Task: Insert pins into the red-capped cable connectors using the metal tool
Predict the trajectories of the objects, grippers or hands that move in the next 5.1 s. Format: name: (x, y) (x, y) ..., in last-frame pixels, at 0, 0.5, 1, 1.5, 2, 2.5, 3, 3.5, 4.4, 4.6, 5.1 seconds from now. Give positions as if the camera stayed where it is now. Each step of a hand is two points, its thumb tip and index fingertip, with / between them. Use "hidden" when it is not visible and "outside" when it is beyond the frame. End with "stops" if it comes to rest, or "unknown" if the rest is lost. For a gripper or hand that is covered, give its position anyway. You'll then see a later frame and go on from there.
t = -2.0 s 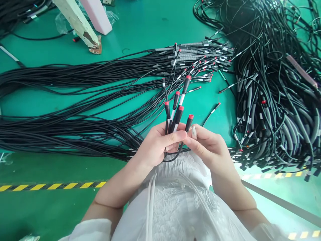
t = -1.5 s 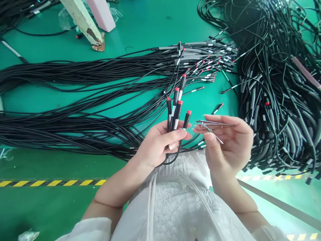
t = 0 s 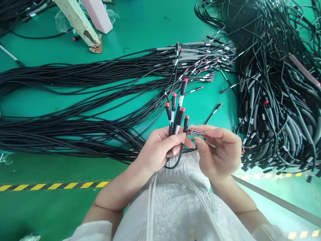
bunch of black cables with red-capped connectors: (176, 125) (188, 123) (181, 123) (179, 123) (179, 123) (179, 124) (181, 124) (195, 130) (183, 128) (184, 127) (185, 128)
small metal clipper tool: (200, 135) (215, 118) (206, 123) (202, 136) (203, 136) (202, 138) (212, 132) (212, 127) (219, 136) (212, 137) (213, 138)
left hand: (190, 134)/(188, 143) (194, 133)/(190, 137) (193, 133)/(191, 131) (192, 133)/(189, 133) (193, 135)/(189, 133) (199, 138)/(188, 133) (186, 123)/(191, 131) (202, 139)/(201, 142) (198, 135)/(197, 132) (199, 135)/(198, 132) (201, 138)/(195, 136)
right hand: (194, 140)/(208, 134) (200, 121)/(200, 128) (205, 121)/(203, 105) (196, 144)/(217, 131) (196, 144)/(219, 135) (193, 148)/(217, 138) (206, 137)/(223, 125) (201, 132)/(198, 137) (210, 143)/(235, 131) (205, 145)/(226, 137) (204, 143)/(227, 136)

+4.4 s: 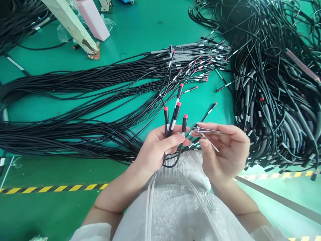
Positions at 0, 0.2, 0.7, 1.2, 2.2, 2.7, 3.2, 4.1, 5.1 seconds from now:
bunch of black cables with red-capped connectors: (173, 127) (174, 127) (175, 127) (174, 127) (188, 138) (180, 132) (177, 131) stops
small metal clipper tool: (206, 134) (200, 136) (201, 136) (196, 137) (205, 117) (202, 124) (198, 137) (194, 137) (198, 132)
left hand: (187, 134)/(187, 131) (188, 134)/(188, 131) (189, 136)/(185, 135) (189, 135)/(183, 131) (198, 148)/(197, 151) (189, 136)/(186, 135) (187, 135)/(185, 134) (188, 135)/(184, 132) (188, 135)/(185, 136)
right hand: (199, 141)/(219, 128) (194, 144)/(211, 134) (194, 142)/(213, 134) (189, 145)/(208, 137) (196, 123)/(195, 130) (202, 127)/(208, 108) (191, 147)/(213, 135) (189, 143)/(201, 137) (197, 136)/(207, 125)

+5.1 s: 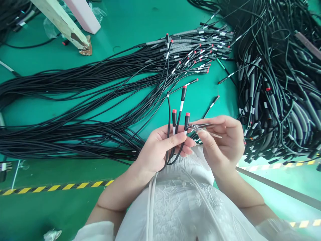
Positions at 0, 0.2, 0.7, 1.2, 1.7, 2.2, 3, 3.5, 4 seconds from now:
bunch of black cables with red-capped connectors: (178, 129) (183, 132) (186, 133) (184, 133) (179, 127) (173, 129) (169, 131) (173, 130) (170, 129)
small metal clipper tool: (202, 129) (206, 119) (202, 120) (205, 119) (208, 122) (195, 134) (187, 149) (196, 140) (206, 132)
left hand: (190, 132)/(187, 133) (197, 138)/(189, 136) (198, 137)/(200, 140) (196, 136)/(195, 140) (179, 120)/(188, 129) (191, 130)/(189, 138) (189, 132)/(171, 140) (190, 131)/(188, 140) (186, 125)/(186, 127)
right hand: (200, 133)/(212, 121) (201, 123)/(195, 124) (199, 118)/(191, 125) (195, 124)/(197, 129) (195, 127)/(195, 136) (186, 141)/(188, 153) (181, 146)/(178, 155) (185, 142)/(183, 155) (206, 126)/(191, 125)

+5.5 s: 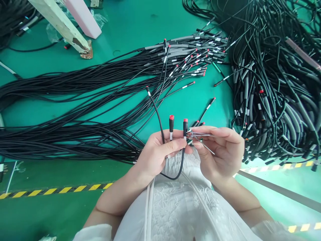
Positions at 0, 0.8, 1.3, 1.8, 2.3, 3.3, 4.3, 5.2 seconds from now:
bunch of black cables with red-capped connectors: (176, 137) (175, 134) (174, 134) (189, 140) (182, 134) (180, 133) (177, 135) (182, 124)
small metal clipper tool: (200, 137) (196, 138) (195, 139) (206, 121) (200, 123) (196, 133) (192, 135) (193, 141)
left hand: (189, 139)/(189, 139) (189, 136)/(182, 132) (189, 136)/(184, 134) (191, 136)/(193, 150) (187, 136)/(185, 132) (183, 134)/(182, 131) (182, 135)/(183, 141) (175, 130)/(184, 129)
right hand: (194, 144)/(213, 135) (190, 145)/(208, 137) (192, 142)/(202, 140) (198, 128)/(195, 138) (200, 123)/(197, 106) (190, 141)/(205, 131) (187, 141)/(203, 135) (184, 153)/(194, 164)

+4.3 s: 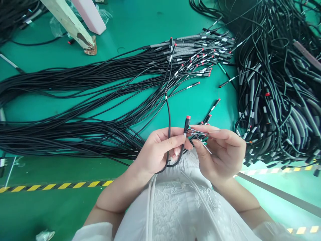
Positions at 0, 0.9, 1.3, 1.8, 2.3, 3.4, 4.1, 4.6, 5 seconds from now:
bunch of black cables with red-capped connectors: (184, 135) (190, 124) (186, 138) (188, 142) (187, 142) (188, 143) (185, 132) (184, 131) (183, 129)
small metal clipper tool: (200, 137) (199, 142) (201, 148) (204, 145) (203, 145) (207, 140) (205, 135) stops
left hand: (189, 135)/(190, 142) (182, 130)/(190, 130) (190, 139)/(189, 134) (196, 144)/(190, 138) (197, 144)/(189, 141) (194, 141)/(196, 141) (192, 133)/(184, 130) (190, 132)/(183, 128) (189, 129)/(183, 126)
right hand: (193, 142)/(212, 137) (190, 155)/(200, 165) (201, 150)/(192, 135) (200, 153)/(225, 145) (198, 150)/(212, 147) (202, 147)/(220, 138) (205, 137)/(206, 131) (201, 138)/(208, 136) (200, 136)/(204, 128)

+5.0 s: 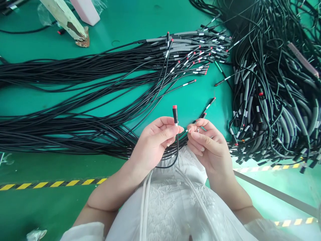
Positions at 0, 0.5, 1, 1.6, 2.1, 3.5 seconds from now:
bunch of black cables with red-capped connectors: (177, 127) (180, 129) (184, 130) (182, 128) (184, 127) (188, 132)
small metal clipper tool: (196, 131) hidden hidden hidden hidden (211, 118)
left hand: (181, 126)/(176, 124) (187, 129)/(181, 124) (188, 130)/(185, 140) (190, 125)/(185, 132) (188, 125)/(192, 127) (157, 97)/(146, 90)
right hand: (192, 134)/(197, 126) (178, 144)/(179, 144) (182, 142)/(181, 152) (177, 143)/(182, 149) (184, 137)/(185, 148) (199, 112)/(196, 112)

